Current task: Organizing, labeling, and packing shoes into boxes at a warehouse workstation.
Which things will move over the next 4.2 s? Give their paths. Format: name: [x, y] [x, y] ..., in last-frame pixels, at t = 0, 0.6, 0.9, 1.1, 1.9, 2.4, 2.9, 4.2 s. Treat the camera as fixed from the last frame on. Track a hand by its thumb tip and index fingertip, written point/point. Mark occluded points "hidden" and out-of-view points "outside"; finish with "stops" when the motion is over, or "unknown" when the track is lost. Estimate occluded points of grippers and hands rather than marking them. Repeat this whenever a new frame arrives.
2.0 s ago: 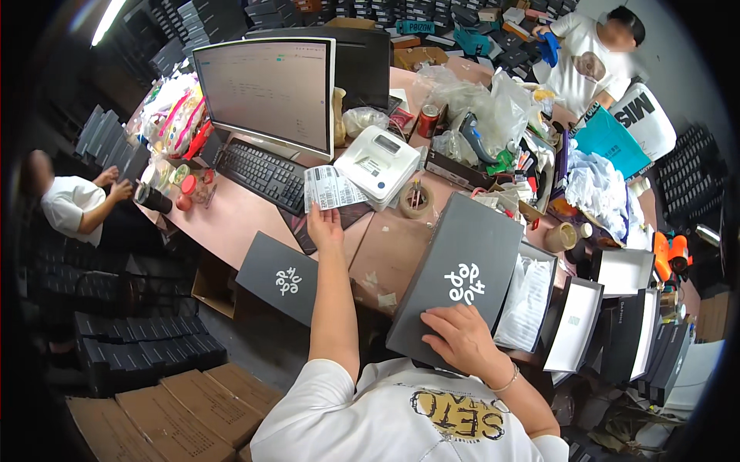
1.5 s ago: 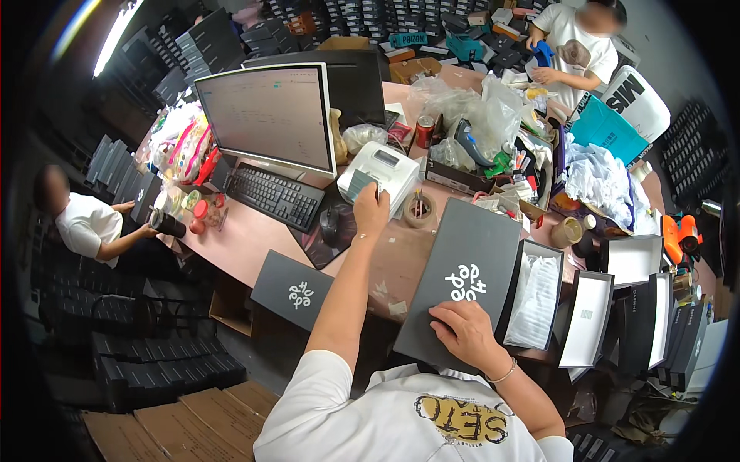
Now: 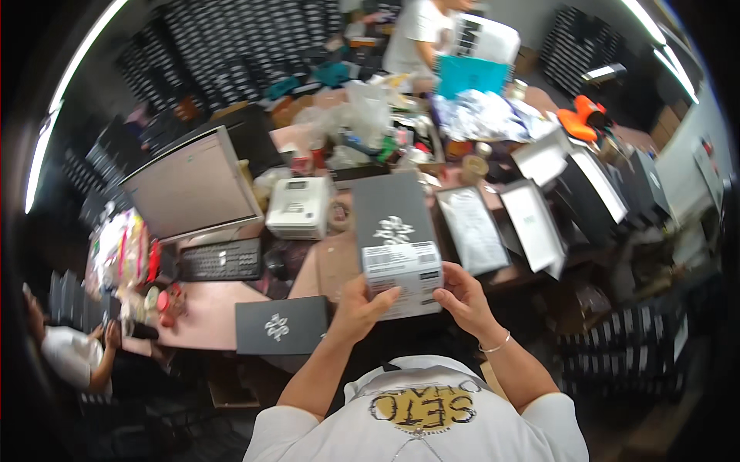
label sheet with blue backing: [402, 280] [484, 281] [451, 281] [442, 289] [446, 298] [469, 258] [482, 203] [509, 249]
dark gray shoebox lid: [532, 224] [527, 219] [534, 208] [535, 207] [457, 236] [490, 223] hidden [476, 225]
dark gray shoebox base: [473, 230] [473, 230] [473, 230] [473, 230] [493, 236] [508, 241] [506, 221] [506, 221]
left hand: [393, 290]/[396, 275] [476, 287]/[482, 271] [457, 289]/[447, 296] [460, 291]/[446, 306] [446, 258]/[441, 277] [476, 236]/[464, 251] [481, 224]/[454, 188] [494, 218]/[507, 233]
right hand: [434, 292]/[431, 266] [517, 255]/[527, 240] [544, 239]/[545, 230] [560, 212]/[555, 200] [474, 234]/[477, 240] [511, 216]/[502, 202] [496, 204]/[489, 184] [513, 215]/[509, 198]

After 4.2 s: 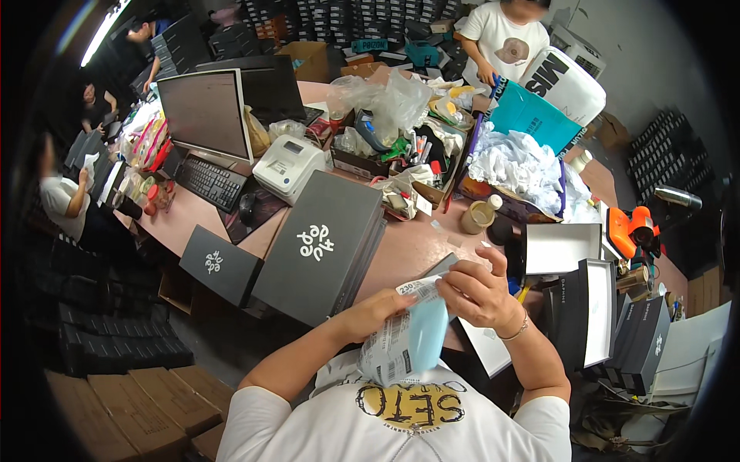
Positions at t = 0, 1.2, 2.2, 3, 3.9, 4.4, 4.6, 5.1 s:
label sheet with blue backing: [405, 335] [372, 375] [378, 370] [362, 361] [513, 313] [509, 326] [480, 308] [429, 318]
white barcode sticker: [421, 286] [442, 324] [434, 321] [428, 314] hidden hidden hidden hidden
dark gray shoebox lid: [443, 268] [443, 268] [443, 268] [433, 285] [688, 343] [667, 339] stops
dark gray shoebox base: [427, 304] [427, 304] [427, 304] [446, 302] [672, 350] [661, 335] stops
dark gray shoebox lid: [491, 344] [491, 344] [491, 344] [491, 344] [491, 344] [491, 344] [491, 344] [467, 312]
left hand: [412, 293]/[426, 315] [373, 348]/[401, 320] [383, 350]/[409, 326] [382, 350]/[406, 328] [507, 286]/[514, 268] [500, 301]/[504, 284] [470, 288]/[478, 277] [419, 295]/[425, 290]
right hand: [438, 304]/[440, 285] [455, 309]/[462, 303] [443, 308]/[452, 299] [455, 287]/[458, 270] [655, 409]/[658, 403] [627, 395]/[632, 388] [594, 356]/[592, 354] [498, 322]/[500, 322]

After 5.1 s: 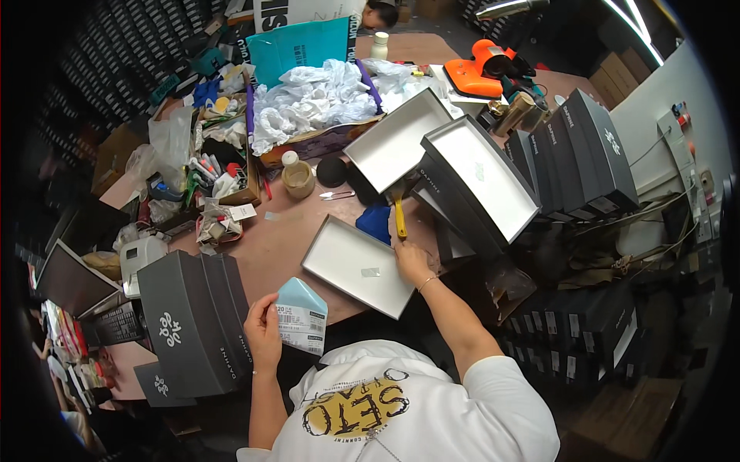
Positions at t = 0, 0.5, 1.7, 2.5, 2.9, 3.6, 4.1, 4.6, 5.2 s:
label sheet with blue backing: [299, 316] [298, 301] [306, 315] [215, 353] [182, 389] [204, 393] [160, 427] [176, 424] [161, 417]
dark gray shoebox lid: [360, 266] [364, 239] stops
dark gray shoebox lid: [481, 177] [485, 172] [411, 99] stops
dark gray shoebox base: [454, 206] [454, 206] [469, 191] [312, 271] [306, 277] stops
dark gray shoebox lid: [175, 327] [175, 327] [175, 327] [175, 327] [178, 333] [181, 335] [106, 371] [147, 391] [131, 370]
white tissue paper bundle: hidden hidden hidden hidden hidden hidden [203, 352] [180, 327] [287, 266]
left hand: [272, 306]/[276, 297] [270, 292]/[273, 281] [282, 312]/[283, 300] [185, 362]/[184, 354] [160, 366]/[160, 356] [175, 370]/[190, 365] [123, 410]/[123, 393] [146, 405]/[144, 392] [128, 394]/[125, 376]
right hand: [400, 251]/[402, 249] [481, 201]/[490, 203] [461, 210]/[476, 198] [299, 298]/[303, 279] [210, 331]/[215, 299] [187, 297]/[200, 301] [197, 342]/[163, 302] [220, 342]/[207, 323] [320, 273]/[320, 246]

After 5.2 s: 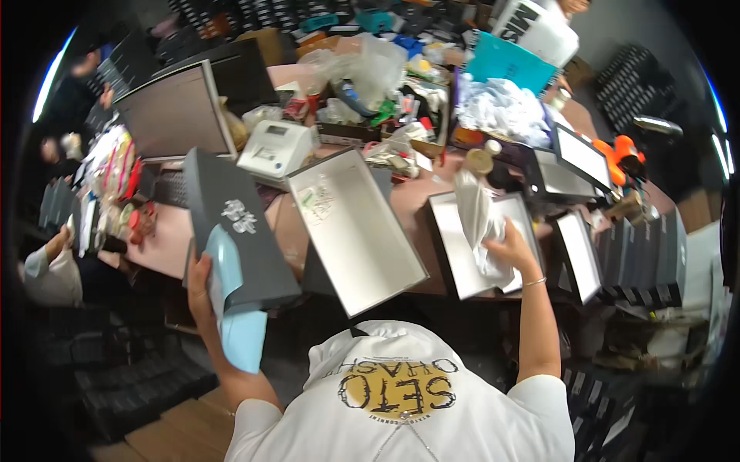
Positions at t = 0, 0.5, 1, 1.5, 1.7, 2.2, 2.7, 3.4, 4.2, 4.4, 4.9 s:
label sheet with blue backing: [231, 300] [240, 318] [234, 335] [267, 310] [318, 309] [330, 310] [335, 320] [337, 333] [218, 337] [237, 305] [387, 289]
dark gray shoebox lid: [239, 228] [235, 242] [225, 264] [294, 202] [354, 213] [369, 211] [365, 211] [369, 233] [221, 258] stops
dark gray shoebox base: [356, 231] [356, 231] [356, 231] [356, 231] [355, 232] [352, 235] [349, 238] [294, 257] [249, 272] stops
white tissue paper bundle: [481, 225] [465, 238] stops
small white paper tags: [317, 200] [317, 200] [318, 195] [486, 233] hidden hidden hidden hidden hidden hidden [477, 248]
left hand: [206, 253]/[210, 232] [213, 280]/[207, 253] [207, 302]/[205, 277] [230, 261]/[236, 231] [308, 269]/[315, 240] [327, 269]/[311, 250] [321, 272]/[315, 256] [340, 263]/[325, 256] [182, 320]/[177, 309] [202, 280]/[198, 266] [370, 279]/[366, 263]
right hand: [487, 246]/[493, 226] [359, 223]/[346, 199] [328, 207]/[322, 197] [487, 247]/[488, 227] [455, 228]/[461, 206] [391, 187]/[399, 177] [384, 182]/[383, 190] [387, 209]/[383, 204] [225, 251]/[220, 228] [259, 316]/[253, 278] [413, 289]/[416, 282]

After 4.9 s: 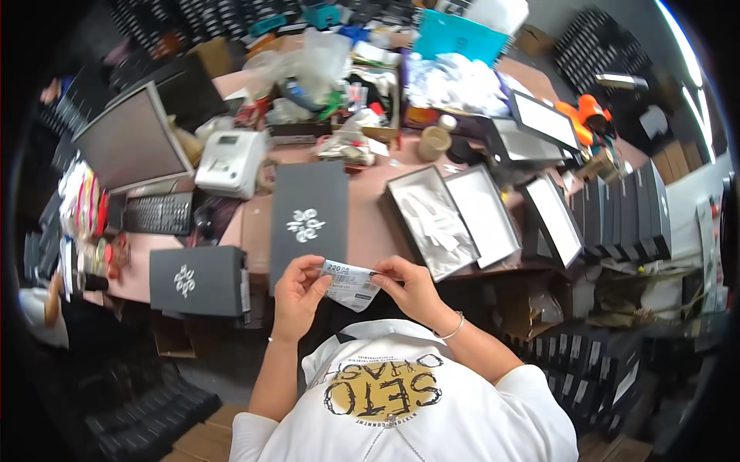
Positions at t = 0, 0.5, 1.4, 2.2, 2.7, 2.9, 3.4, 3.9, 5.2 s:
label sheet with blue backing: [349, 284] [438, 283] [389, 323] [423, 287] stops
white barcode sticker: [349, 274] [484, 245] [486, 240] [478, 251] [471, 245] stops
dark gray shoebox base: [431, 224] [431, 224] [422, 226] [443, 215] stops
white tissue paper bundle: [434, 228] [434, 228] [426, 232] [437, 195] stops
small white paper tags: [441, 225] [441, 225] [435, 231] [418, 180] [412, 175] stops
left hand: [329, 278]/[322, 261] [413, 262]/[411, 261] [428, 291]/[429, 279] [447, 237]/[439, 237] stops
right hand: [376, 280]/[378, 272] [505, 250]/[504, 250] [498, 247]/[502, 244] [482, 254]/[491, 238] [475, 249]/[484, 227] [473, 246]/[484, 226] [470, 244]/[483, 226] [477, 252]/[485, 230] [467, 247]/[484, 221]

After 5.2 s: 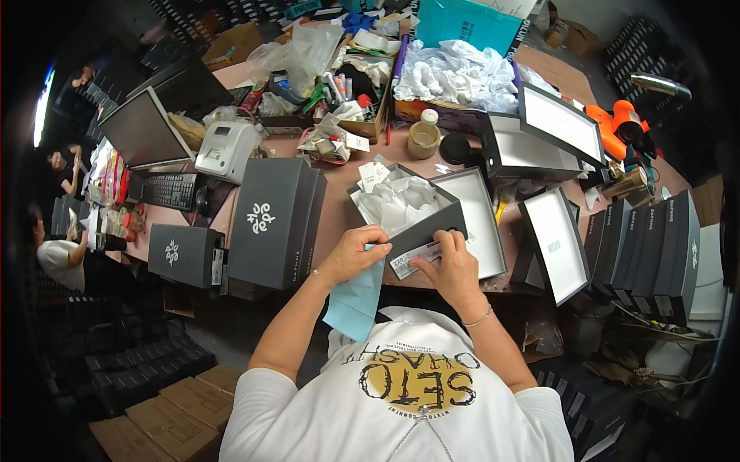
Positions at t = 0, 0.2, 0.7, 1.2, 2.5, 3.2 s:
label sheet with blue backing: [355, 298] [354, 299] [350, 307] [353, 316] [363, 316] [329, 311]
dark gray shoebox lid: [475, 219] [475, 219] [475, 219] [475, 219] [487, 227] [400, 245]
dark gray shoebox base: [408, 217] [407, 218] [409, 221] [404, 225] [400, 245] hidden
white tissue paper bundle: [401, 201] [401, 202] [401, 205] [400, 215] [400, 245] hidden
small white paper tags: [373, 174] [373, 175] [374, 176] [376, 176] [383, 202] hidden
left hand: [388, 249]/[383, 250] [384, 250]/[380, 251] [386, 253]/[382, 254] [388, 270]/[383, 269] [385, 279]/[376, 274] [354, 256]/[360, 266]
right hand: [415, 262]/[439, 236] [441, 253]/[467, 224] [427, 279]/[423, 270] [446, 278]/[443, 274] [507, 250]/[514, 229] [407, 258]/[419, 254]

